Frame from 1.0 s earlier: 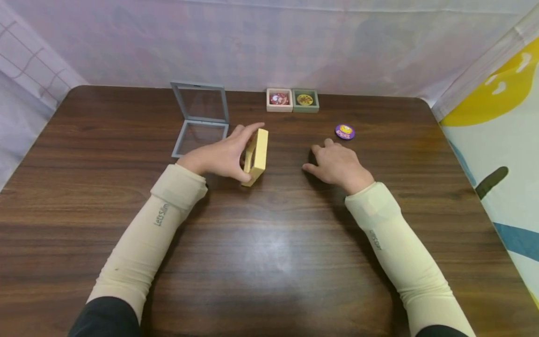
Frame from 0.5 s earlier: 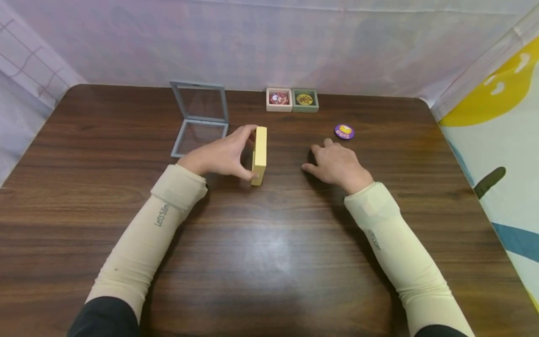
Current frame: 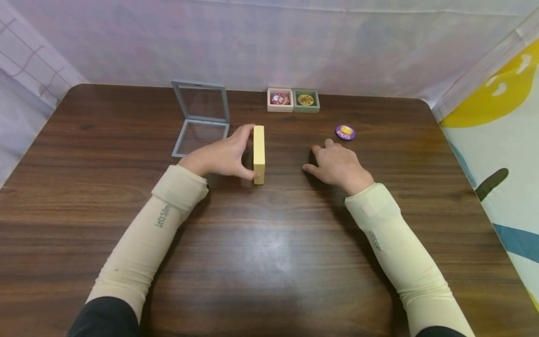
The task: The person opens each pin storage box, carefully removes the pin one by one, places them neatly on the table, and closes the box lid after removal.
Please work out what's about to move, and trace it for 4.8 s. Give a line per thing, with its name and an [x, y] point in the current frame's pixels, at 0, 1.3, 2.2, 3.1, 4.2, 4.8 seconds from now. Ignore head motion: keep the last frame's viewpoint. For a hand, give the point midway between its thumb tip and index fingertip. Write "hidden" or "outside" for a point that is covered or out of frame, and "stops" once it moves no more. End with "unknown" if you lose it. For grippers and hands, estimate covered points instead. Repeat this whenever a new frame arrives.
right hand: [306, 159] [306, 157] [266, 145] [261, 145] stops

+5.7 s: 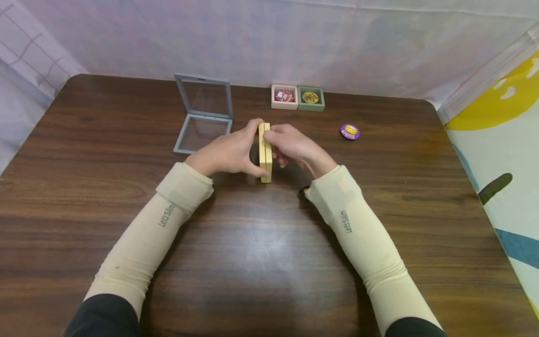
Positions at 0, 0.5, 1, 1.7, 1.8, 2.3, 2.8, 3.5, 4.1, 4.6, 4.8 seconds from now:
right hand: [264, 143] [265, 144] [263, 141] [261, 141] [262, 141] [262, 141] [266, 138] [264, 128] [266, 128] stops

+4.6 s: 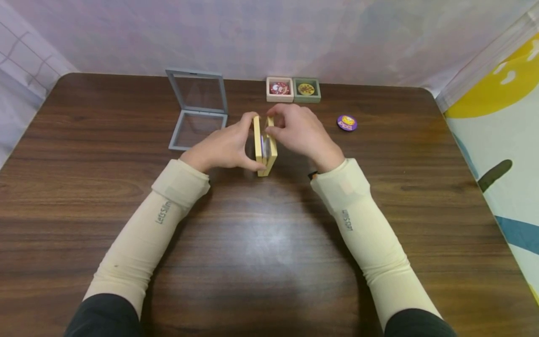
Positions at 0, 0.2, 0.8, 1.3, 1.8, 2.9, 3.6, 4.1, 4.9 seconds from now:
yellow hinged display case: [265, 147] [265, 147] [265, 147] [267, 147] [268, 147] [270, 148] [272, 147] [273, 149] [276, 151]
right hand: [265, 123] [265, 123] [266, 123] [271, 123] [274, 124] [280, 125] [290, 129] [297, 133] [304, 144]

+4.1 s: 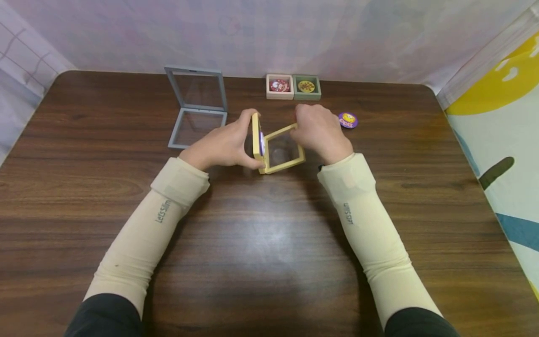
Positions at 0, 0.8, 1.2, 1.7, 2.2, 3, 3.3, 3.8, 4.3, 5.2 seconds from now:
purple and yellow round pin: [263, 143] [263, 143] [264, 144] [265, 143] [265, 143] [264, 143] [265, 144] [265, 144] [268, 142] [293, 114]
right hand: [297, 131] [305, 142] [305, 143] [303, 142] [264, 147] [261, 146] [262, 148] [262, 147] [265, 146] [288, 116]

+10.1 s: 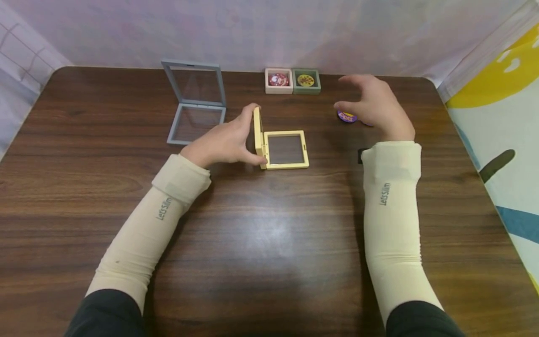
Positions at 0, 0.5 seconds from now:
right hand: [334, 92] [313, 102]

